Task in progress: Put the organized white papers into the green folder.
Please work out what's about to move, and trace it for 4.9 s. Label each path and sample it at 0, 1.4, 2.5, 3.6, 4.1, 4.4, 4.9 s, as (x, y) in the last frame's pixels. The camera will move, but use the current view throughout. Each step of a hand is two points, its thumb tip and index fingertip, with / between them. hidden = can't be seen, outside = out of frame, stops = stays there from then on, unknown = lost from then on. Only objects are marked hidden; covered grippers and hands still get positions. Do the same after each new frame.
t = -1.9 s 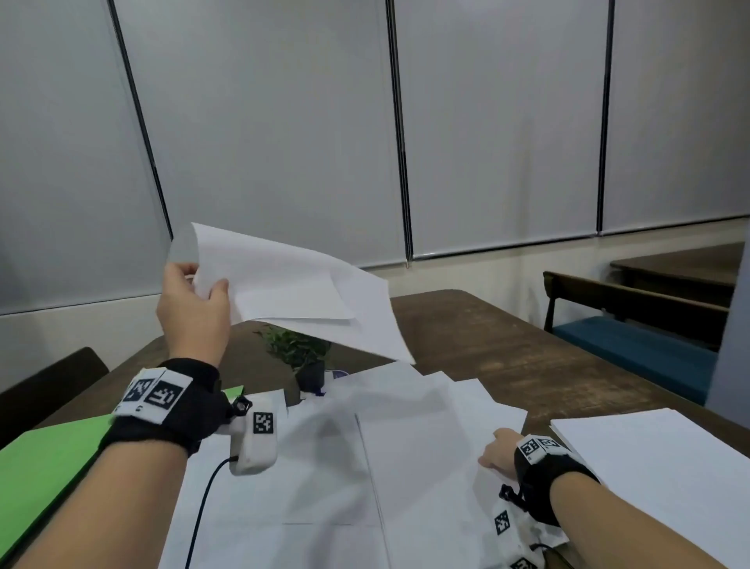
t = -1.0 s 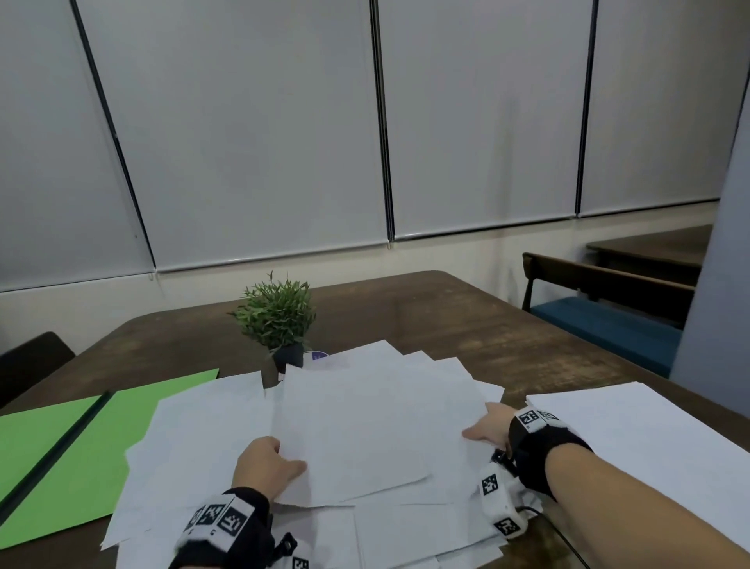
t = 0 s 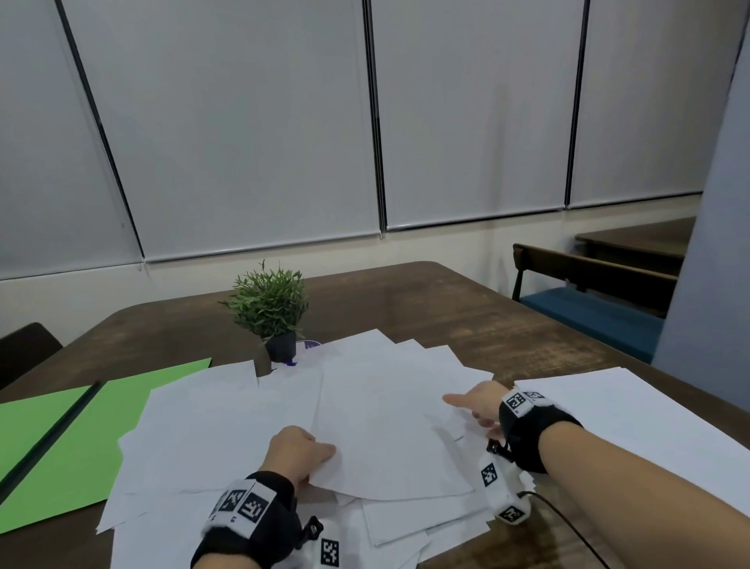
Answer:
stack of white papers: (389, 428) (374, 317) (354, 341) (462, 399) (462, 399) (462, 399) (464, 435)
left hand: (333, 450)/(319, 455) (319, 337)/(308, 291) (322, 362)/(301, 350) (292, 464)/(255, 446) (284, 466)/(234, 443) (268, 452)/(227, 444) (309, 470)/(260, 446)
right hand: (442, 395)/(467, 411) (415, 318)/(424, 296) (399, 344)/(408, 331) (352, 410)/(370, 383) (346, 451)/(376, 426) (358, 429)/(380, 411) (480, 397)/(503, 392)

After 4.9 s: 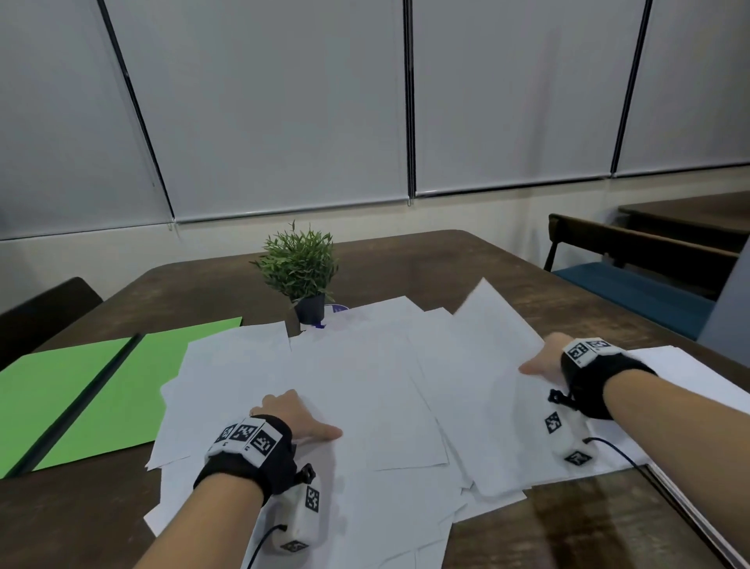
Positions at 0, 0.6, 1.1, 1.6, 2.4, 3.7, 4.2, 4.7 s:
stack of white papers: (498, 405) (483, 409) (490, 411) (492, 408) (457, 411) (457, 408) (471, 420) (462, 407)
white paper sheet: hidden (368, 401) (368, 285) (475, 389) hidden hidden hidden hidden
white paper sheet: hidden hidden hidden hidden (341, 459) (332, 450) (369, 307) (460, 401)
left hand: (341, 428)/(293, 402) (339, 427)/(307, 412) (315, 301)/(311, 290) (428, 388)/(417, 384) (290, 445)/(238, 452) (287, 428)/(258, 426) (299, 290)/(293, 296) (400, 379)/(377, 372)
right hand: (517, 368)/(541, 365) (519, 381)/(555, 364) (522, 394)/(543, 388) (518, 345)/(547, 364) (509, 394)/(526, 375) (514, 394)/(526, 384) (506, 359)/(520, 375) (504, 391)/(511, 389)

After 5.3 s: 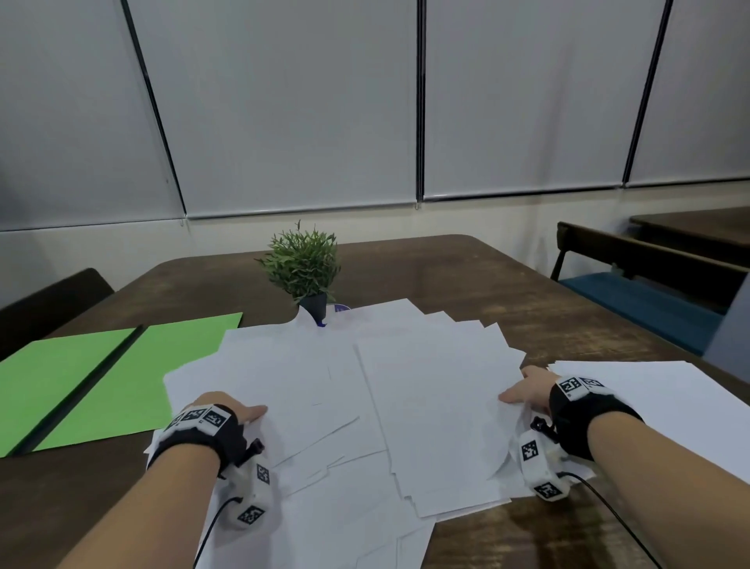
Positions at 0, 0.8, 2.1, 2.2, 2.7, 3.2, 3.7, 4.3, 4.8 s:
stack of white papers: (436, 417) (441, 411) (441, 413) (443, 409) (432, 310) (389, 294) (372, 301) (361, 306) (429, 281)
left hand: (269, 407)/(235, 424) (223, 407)/(213, 412) (386, 422)/(371, 417) (395, 423)/(376, 419) (388, 311)/(374, 305) (351, 275)/(303, 240) (329, 274)/(286, 249) (321, 336)/(301, 328) (384, 294)/(379, 294)
right hand: (502, 401)/(509, 393) (502, 404)/(506, 397) (486, 389)/(495, 389) (499, 406)/(500, 389) (498, 323)/(499, 292) (430, 296)/(441, 262) (416, 292)/(431, 266) (403, 339)/(404, 324) (479, 297)/(493, 288)

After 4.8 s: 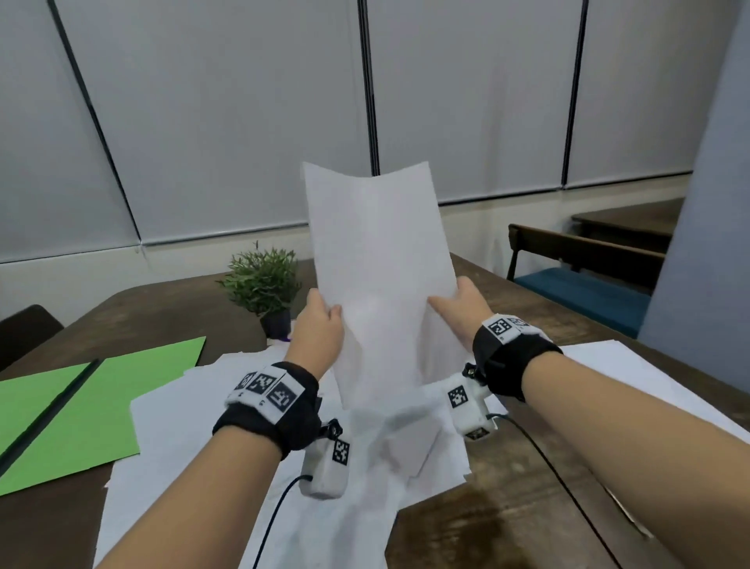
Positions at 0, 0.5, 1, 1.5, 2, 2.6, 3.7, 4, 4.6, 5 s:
stack of white papers: (381, 287) (635, 413) (557, 379) stops
stack of white papers: hidden hidden hidden (302, 407) (324, 412) (340, 403) (321, 421) (319, 421) (308, 317) (301, 302)
left hand: (337, 303)/(333, 304) (607, 428)/(590, 429) (437, 368)/(417, 373) (255, 436)/(216, 453) (293, 426)/(263, 406) (316, 400)/(283, 405) (283, 418)/(235, 408) (280, 428)/(257, 426) (253, 322)/(233, 315) (255, 310)/(226, 297)
right hand: (427, 298)/(440, 290) (660, 396)/(674, 397) (547, 363)/(575, 343) (342, 386)/(372, 373) (351, 417)/(374, 398) (381, 406)/(399, 392) (369, 406)/(388, 388) (362, 404)/(369, 382) (336, 319)/(352, 295) (323, 310)/(343, 285)

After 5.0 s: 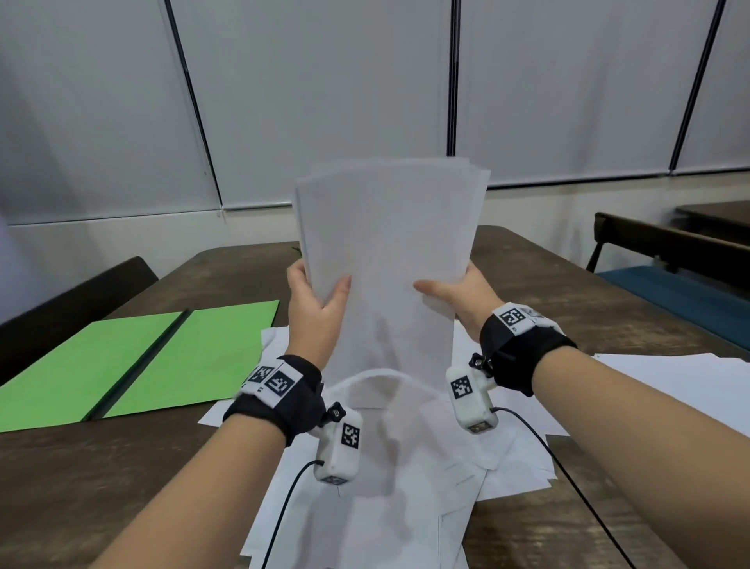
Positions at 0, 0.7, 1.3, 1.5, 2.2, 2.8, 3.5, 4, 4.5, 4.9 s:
stack of white papers: (387, 276) (467, 376) (449, 389) (447, 392) (443, 394) (447, 382) (407, 278) (397, 252) (401, 294) (385, 361)
few loose white sheets: hidden hidden (374, 381) (371, 367) (391, 238) (448, 376) hidden hidden hidden hidden
left hand: (344, 279)/(316, 264) (353, 362)/(315, 362) (362, 381)/(329, 376) (349, 377)/(327, 370) (304, 249)/(305, 243) (404, 403)/(387, 398) (370, 273)/(339, 260) (355, 257)/(337, 238) (365, 304)/(346, 286) (336, 369)/(334, 352)
right hand: (410, 287)/(429, 263) (502, 371)/(513, 360) (496, 376)/(513, 367) (493, 385)/(509, 376) (503, 379)/(513, 370) (496, 370)/(515, 369) (466, 281)/(460, 253) (440, 275)/(439, 253) (441, 318)/(441, 301) (492, 366)/(516, 370)

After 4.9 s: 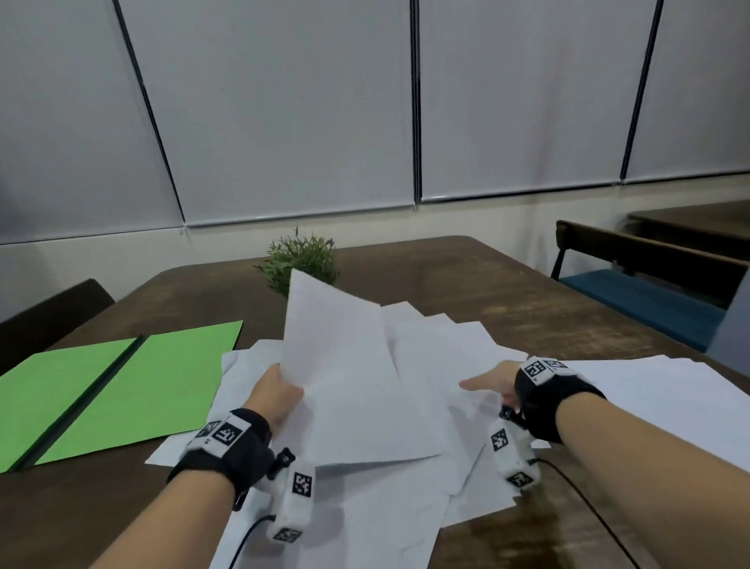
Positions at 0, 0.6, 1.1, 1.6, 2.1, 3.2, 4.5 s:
stack of white papers: (349, 381) (363, 411) (363, 407) (358, 410) (359, 414) (373, 425) (330, 439)
few loose white sheets: hidden (471, 382) (470, 375) (476, 322) (433, 212) (384, 413) hidden
left hand: (297, 393)/(296, 375) (319, 431)/(301, 422) (319, 434)/(289, 417) (319, 434)/(291, 418) (305, 406)/(293, 417) (303, 416)/(284, 421) (299, 411)/(301, 423)
right hand: (457, 381)/(481, 383) (464, 397)/(492, 385) (488, 386)/(510, 374) (528, 278)/(522, 276) (494, 185)/(493, 186) (455, 383)/(471, 379) (438, 283)/(444, 284)

